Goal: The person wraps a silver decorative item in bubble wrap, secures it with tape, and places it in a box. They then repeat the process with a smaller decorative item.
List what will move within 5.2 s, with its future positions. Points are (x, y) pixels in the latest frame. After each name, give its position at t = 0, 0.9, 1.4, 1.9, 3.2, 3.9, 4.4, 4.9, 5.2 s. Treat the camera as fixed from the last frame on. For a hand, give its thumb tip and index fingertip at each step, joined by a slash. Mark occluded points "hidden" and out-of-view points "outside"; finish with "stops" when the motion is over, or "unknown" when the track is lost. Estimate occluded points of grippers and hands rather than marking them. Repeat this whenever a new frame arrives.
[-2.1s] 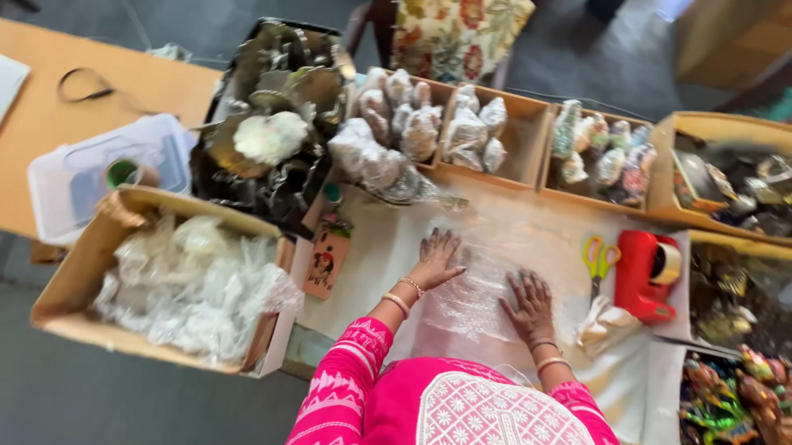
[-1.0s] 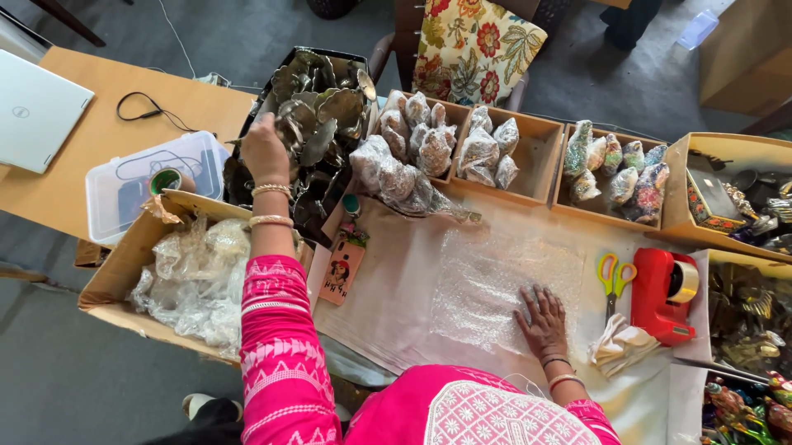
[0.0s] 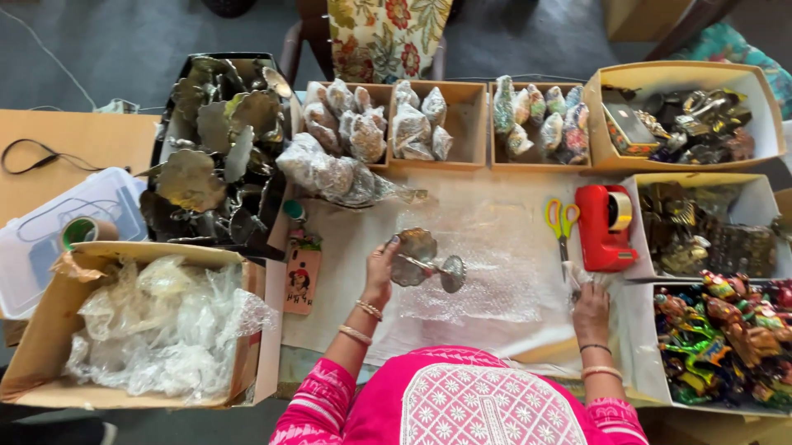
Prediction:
silver scalloped pedestal dish: (422, 261) (442, 264) (450, 245) (443, 256) (458, 280) (471, 253) (470, 258) (460, 252) (460, 253)
white wiping cloth: (577, 282) (482, 255) (438, 268) (479, 245) (579, 270) stops
left hand: (395, 241)/(401, 239) (417, 237)/(430, 243) (419, 243)/(428, 247) (420, 239)/(427, 247) (441, 270)/(443, 270) (449, 254)/(468, 250) (445, 261)/(467, 257) (438, 263)/(453, 247) (420, 239)/(397, 211)
right hand: (571, 292)/(580, 284) (489, 271)/(496, 266) (442, 280)/(432, 250) (476, 263)/(474, 235) (561, 273)/(577, 257) (495, 260)/(496, 251) (498, 266)/(501, 258) (467, 258)/(471, 242) (477, 256)/(470, 242)

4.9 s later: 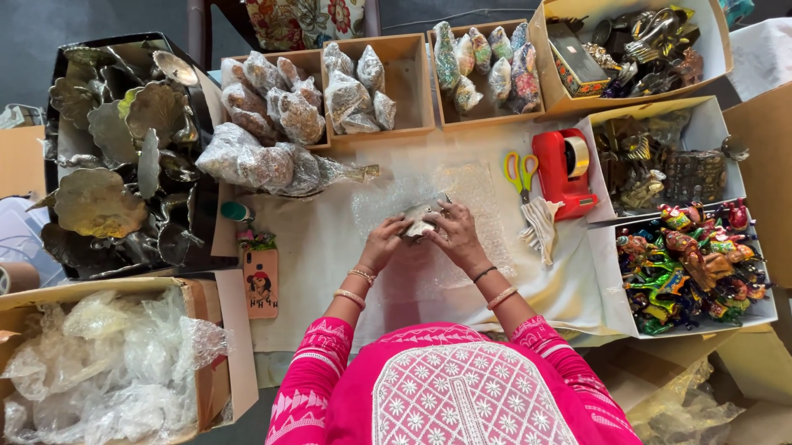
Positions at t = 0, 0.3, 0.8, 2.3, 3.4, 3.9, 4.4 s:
silver scalloped pedestal dish: (421, 222) (420, 224) (423, 229) (430, 229) (429, 224) (434, 213) (438, 210)
clear bubble wrap sheet: (429, 226) (430, 227) (445, 223) (444, 221) (451, 219) (460, 212) (466, 209)
left hand: (399, 239)/(411, 220) (378, 215)/(346, 191) (394, 204)/(391, 202) (388, 246)/(389, 238) (400, 226)/(395, 226) (416, 220)/(413, 215) (421, 232)/(422, 214)
right hand: (426, 233)/(428, 215) (436, 228)/(427, 215) (436, 244)/(431, 221) (452, 239)/(443, 230) (437, 244)/(438, 234) (427, 242)/(439, 212) (438, 243)/(449, 218)

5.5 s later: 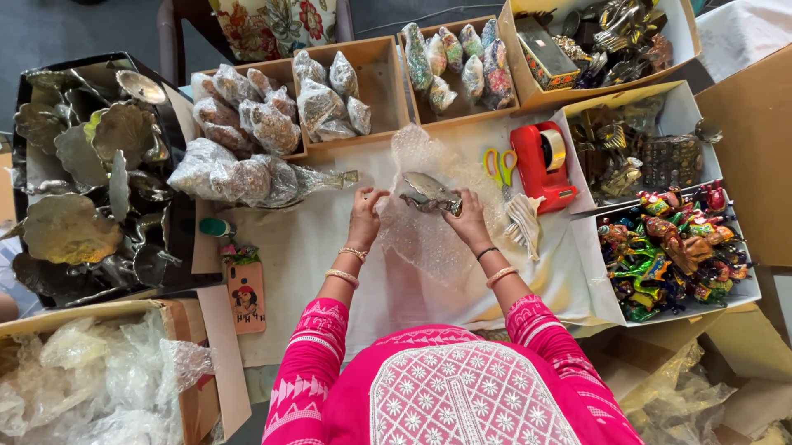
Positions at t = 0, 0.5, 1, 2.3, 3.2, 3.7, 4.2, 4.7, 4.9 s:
silver scalloped pedestal dish: (428, 194) (435, 199) (437, 206) (427, 207) (441, 207) (436, 200) (444, 206) (434, 216) (432, 218)
clear bubble wrap sheet: (433, 213) (429, 212) (442, 196) (446, 195) (454, 214) (455, 213) (461, 210) (458, 212) (446, 213)
left hand: (371, 211)/(386, 192) (362, 196)/(364, 181) (441, 213)/(437, 193) (423, 174)/(421, 163) (431, 227)/(436, 212) (393, 230)/(415, 217) (443, 212)/(449, 201) (425, 222)/(419, 189) (382, 197)/(376, 191)
right hand: (444, 212)/(457, 187) (459, 216)/(463, 203) (459, 219)/(458, 205) (437, 208)/(452, 193) (462, 195)/(471, 182) (437, 210)/(435, 190) (436, 222)/(437, 196) (461, 203)/(473, 182) (444, 221)/(456, 189)

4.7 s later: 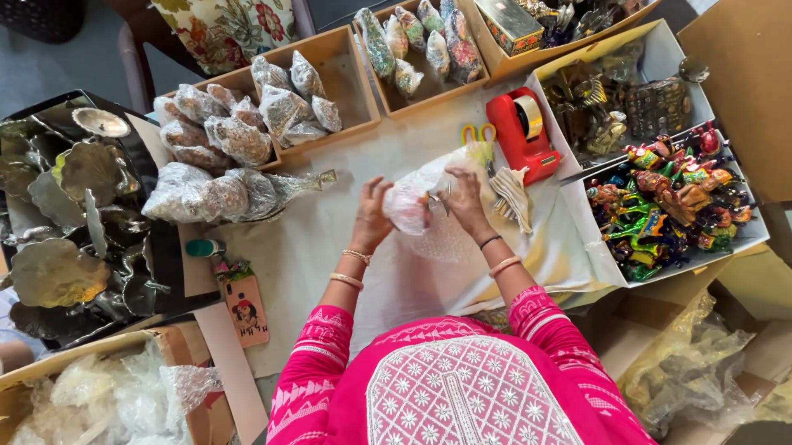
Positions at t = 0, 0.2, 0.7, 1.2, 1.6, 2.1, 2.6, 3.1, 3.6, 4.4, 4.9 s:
silver scalloped pedestal dish: (413, 208) (411, 210) (411, 217) (410, 209) (425, 188) (399, 207) (407, 201) (408, 197) (406, 195) (397, 192) (398, 193)
clear bubble wrap sheet: (436, 201) (427, 203) (430, 199) (408, 203) (398, 214) (401, 210) (416, 189) (420, 191) (419, 192) (415, 185) (414, 183)
left hand: (403, 216)/(391, 183) (360, 195)/(355, 190) (364, 214)/(371, 206) (386, 255)/(358, 230) (393, 271)/(360, 244) (401, 271)/(372, 237) (428, 227)/(401, 192) (426, 225)/(405, 185) (413, 217)/(410, 181) stops
right hand: (439, 191)/(448, 168) (424, 211)/(432, 177) (436, 223)/(437, 205) (433, 217)/(438, 214) (443, 202)/(443, 200) (420, 215)/(427, 214) (427, 215)/(434, 196) (423, 226)/(430, 205) (422, 214)/(425, 209) (426, 207)/(433, 203) (419, 195)/(422, 182)

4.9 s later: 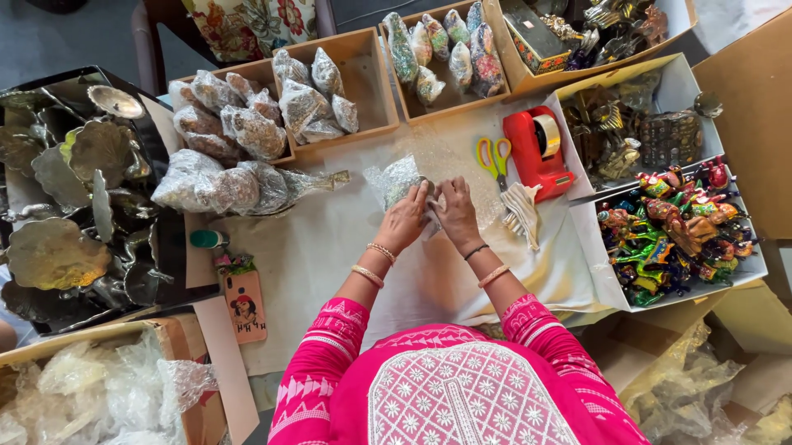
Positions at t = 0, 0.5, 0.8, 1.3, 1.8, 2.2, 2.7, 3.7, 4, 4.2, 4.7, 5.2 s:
left hand: (426, 218)/(424, 181) (388, 192)/(363, 181) (388, 177)/(387, 173) (407, 189)/(409, 182) (391, 174)/(390, 171) (389, 173)/(389, 169) (409, 200)/(412, 187) (385, 202)/(378, 186) (397, 204)/(393, 186) (399, 202)/(393, 188) (404, 205)/(412, 183) (406, 205)/(415, 186)
right hand: (433, 202)/(438, 188) (414, 212)/(419, 178) (410, 219)/(411, 186) (420, 205)/(419, 184) (403, 200)/(422, 184) (406, 196)/(420, 189) (420, 187)/(429, 184) (399, 200)/(411, 185) (401, 200)/(411, 185) (406, 197)/(415, 183) (434, 155)/(445, 132) (412, 159)/(407, 156)

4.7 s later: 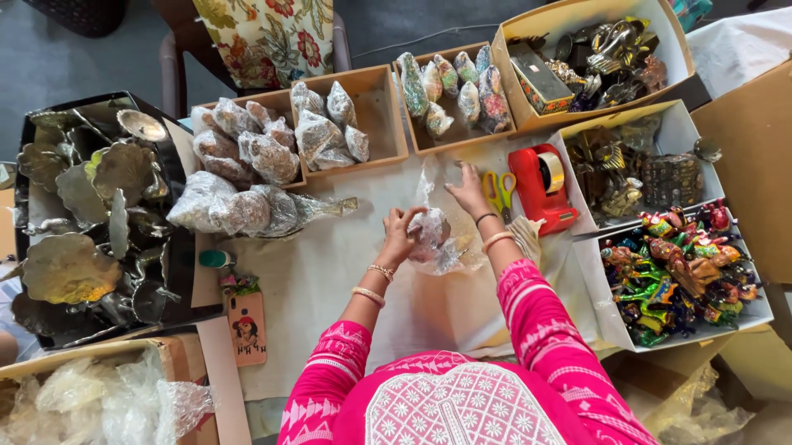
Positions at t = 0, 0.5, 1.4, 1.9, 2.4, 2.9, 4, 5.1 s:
clear bubble wrap sheet: (443, 222) (439, 229) (448, 240) (448, 242) (451, 241) (451, 237) (448, 229) (445, 233)
left hand: (416, 231)/(425, 210) (419, 231)/(428, 213) (417, 233)/(423, 218) (425, 228)/(412, 209) (426, 225)/(415, 212) (425, 226)/(415, 213) (426, 225)/(415, 214) (414, 228)/(403, 217)
right hand: (446, 184)/(456, 163) (425, 187)/(421, 184) (436, 257)/(432, 238) (443, 259)/(435, 237) (451, 287)/(456, 260) (446, 264)/(447, 257) (456, 232)/(456, 232) (526, 222)/(524, 218)

